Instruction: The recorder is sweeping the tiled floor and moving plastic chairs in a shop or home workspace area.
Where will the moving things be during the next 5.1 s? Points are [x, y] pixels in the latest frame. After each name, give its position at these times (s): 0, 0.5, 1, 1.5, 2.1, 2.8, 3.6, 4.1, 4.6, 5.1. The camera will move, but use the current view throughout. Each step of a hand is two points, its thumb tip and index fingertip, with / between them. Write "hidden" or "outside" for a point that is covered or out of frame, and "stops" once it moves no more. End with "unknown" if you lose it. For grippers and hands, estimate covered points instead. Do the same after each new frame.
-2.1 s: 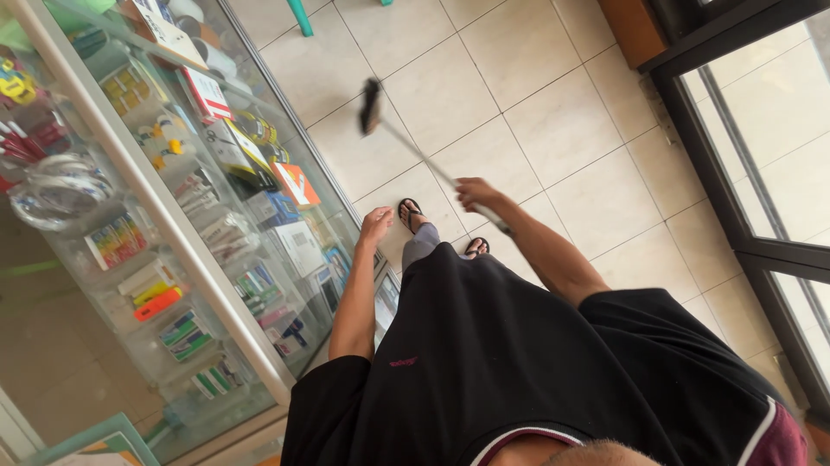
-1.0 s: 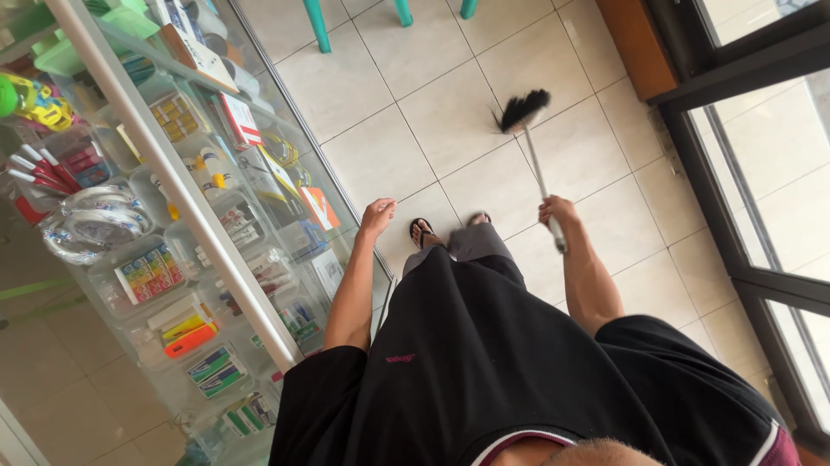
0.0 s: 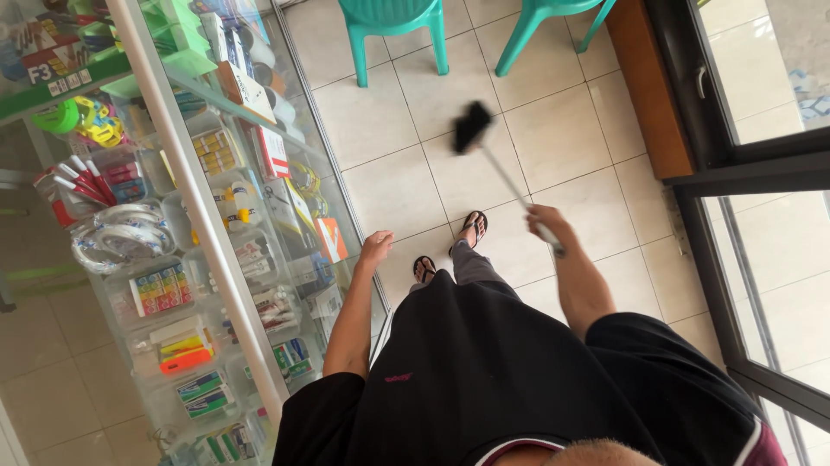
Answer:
broom with black bristles and gray handle: [503, 175] [531, 179] [393, 184] [524, 142] [490, 139] [470, 136] [541, 135] [449, 130] [561, 145] [454, 111]
left hand: [395, 229]/[394, 228] [400, 223]/[399, 222] [404, 216]/[403, 214] [404, 201]/[403, 201] [405, 191]/[404, 192] [409, 187]/[408, 187] [422, 152]/[421, 152] [405, 132]/[404, 134] [402, 107]/[402, 110] [397, 88]/[399, 92]
right hand: [526, 211]/[524, 207] [546, 212]/[544, 211] [426, 208]/[422, 197] [543, 171]/[546, 175] [526, 180]/[520, 169] [498, 168]/[494, 162] [555, 179]/[552, 176] [473, 165]/[469, 158] [565, 174]/[563, 179] [474, 157]/[475, 143]

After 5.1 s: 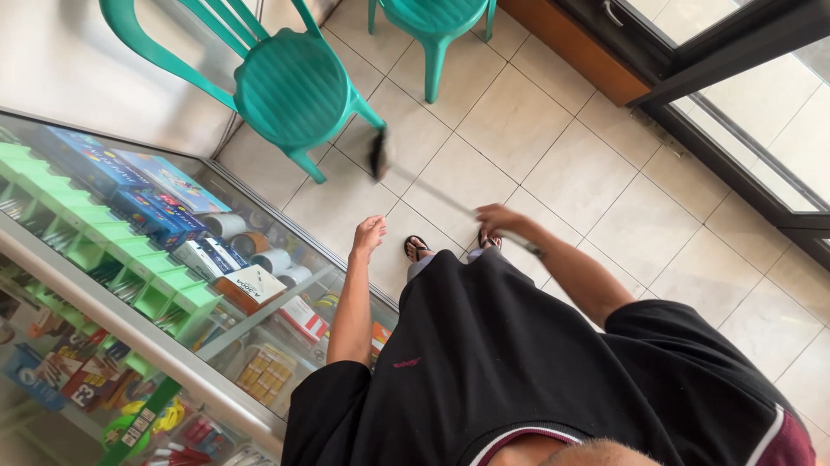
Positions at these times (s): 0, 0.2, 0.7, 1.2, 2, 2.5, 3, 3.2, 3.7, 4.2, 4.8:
broom with black bristles and gray handle: [438, 195] [396, 224] [486, 174] [512, 148] [507, 70] [454, 35] [365, 1] outside outside outside outside
teal plastic chair: [288, 85] [288, 85] [288, 85] [288, 85] [288, 85] [288, 85] [288, 85] [288, 85] [215, 14] [219, 11] [244, 20]
left hand: [385, 216]/[386, 213] [379, 216]/[380, 213] [377, 214]/[377, 212] [401, 192]/[400, 191] [403, 129]/[400, 129] [356, 73]/[357, 73] [247, 2]/outside outside outside outside outside
right hand: [480, 226]/[472, 210] [433, 239]/[427, 231] [513, 202]/[509, 201] [529, 159]/[521, 163] [518, 65]/[509, 61] [452, 2]/[460, 4] outside outside outside outside outside

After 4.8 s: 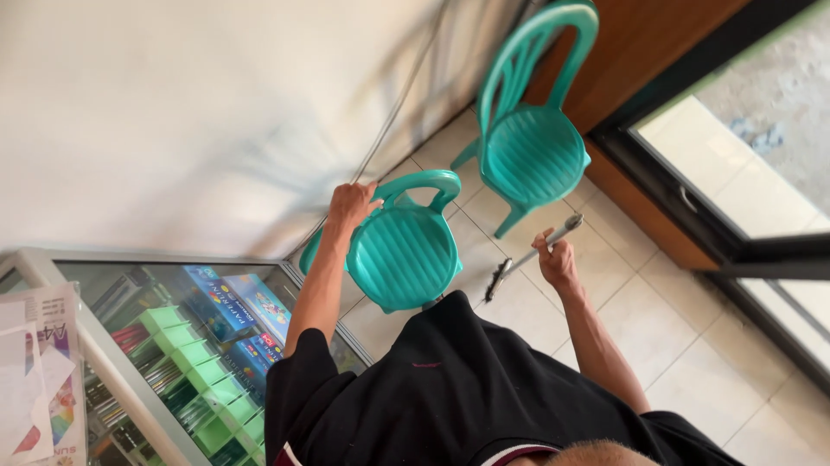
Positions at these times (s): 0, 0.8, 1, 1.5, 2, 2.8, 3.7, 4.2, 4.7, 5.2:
broom with black bristles and gray handle: [525, 259] [680, 369] [714, 401] [756, 462] outside outside outside outside outside outside
teal plastic chair: [399, 249] [474, 268] [504, 282] [534, 305] [545, 334] [626, 347] [708, 315] [699, 302] [702, 299] [708, 297]
left hand: [384, 203]/[369, 193] [535, 267]/[524, 255] [592, 282]/[587, 265] [659, 315]/[658, 302] [671, 371]/[665, 360] [780, 388]/[788, 376] outside outside outside outside
right hand: [537, 234]/[536, 242] [716, 345]/[701, 363] [754, 382]/[738, 397] [807, 447]/[783, 460] [811, 458]/outside outside outside outside outside outside

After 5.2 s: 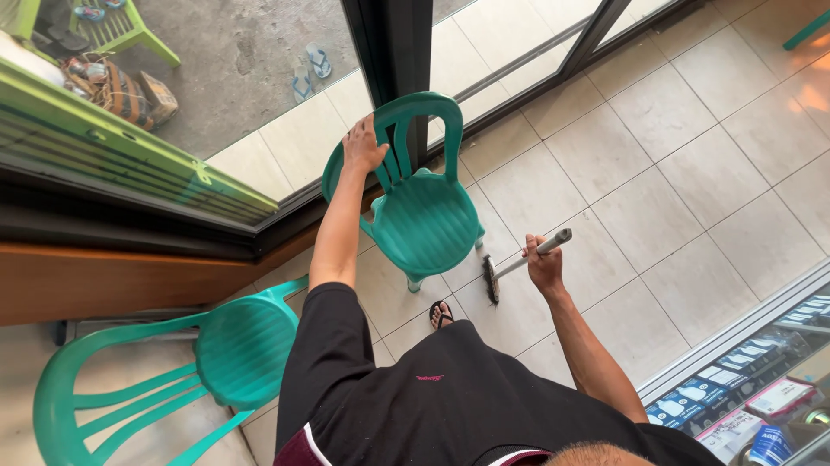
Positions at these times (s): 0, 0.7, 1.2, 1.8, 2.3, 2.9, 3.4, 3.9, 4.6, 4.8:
broom with black bristles and gray handle: [517, 264] [517, 331] [524, 417] outside outside outside outside outside outside outside
left hand: [386, 148]/[367, 113] [387, 287]/[367, 257] [398, 416]/[372, 393] outside outside outside outside outside outside outside
right hand: [526, 233]/[532, 255] [519, 303]/[525, 321] [515, 386]/[529, 400] outside outside outside outside outside outside outside

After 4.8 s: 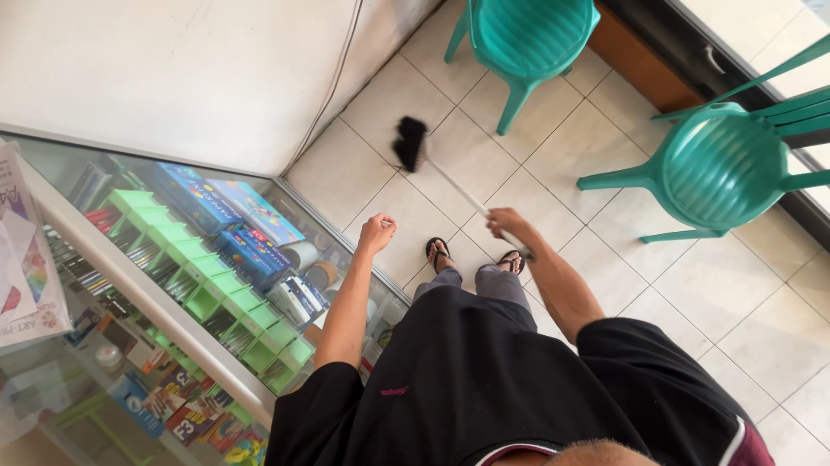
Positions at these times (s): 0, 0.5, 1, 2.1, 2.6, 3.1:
broom with black bristles and gray handle: [458, 189] [531, 209] [388, 217] [578, 255] [429, 250] [464, 232]
left hand: [396, 223]/[394, 221] [394, 222]/[391, 222] [390, 226]/[388, 227] [442, 243]/[438, 244] [421, 239]/[418, 241] [415, 244]/[413, 245]
right hand: [482, 208]/[480, 210] [551, 244]/[550, 239] [419, 242]/[412, 234] [586, 287]/[584, 280] [464, 275]/[456, 264] [490, 268]/[482, 258]

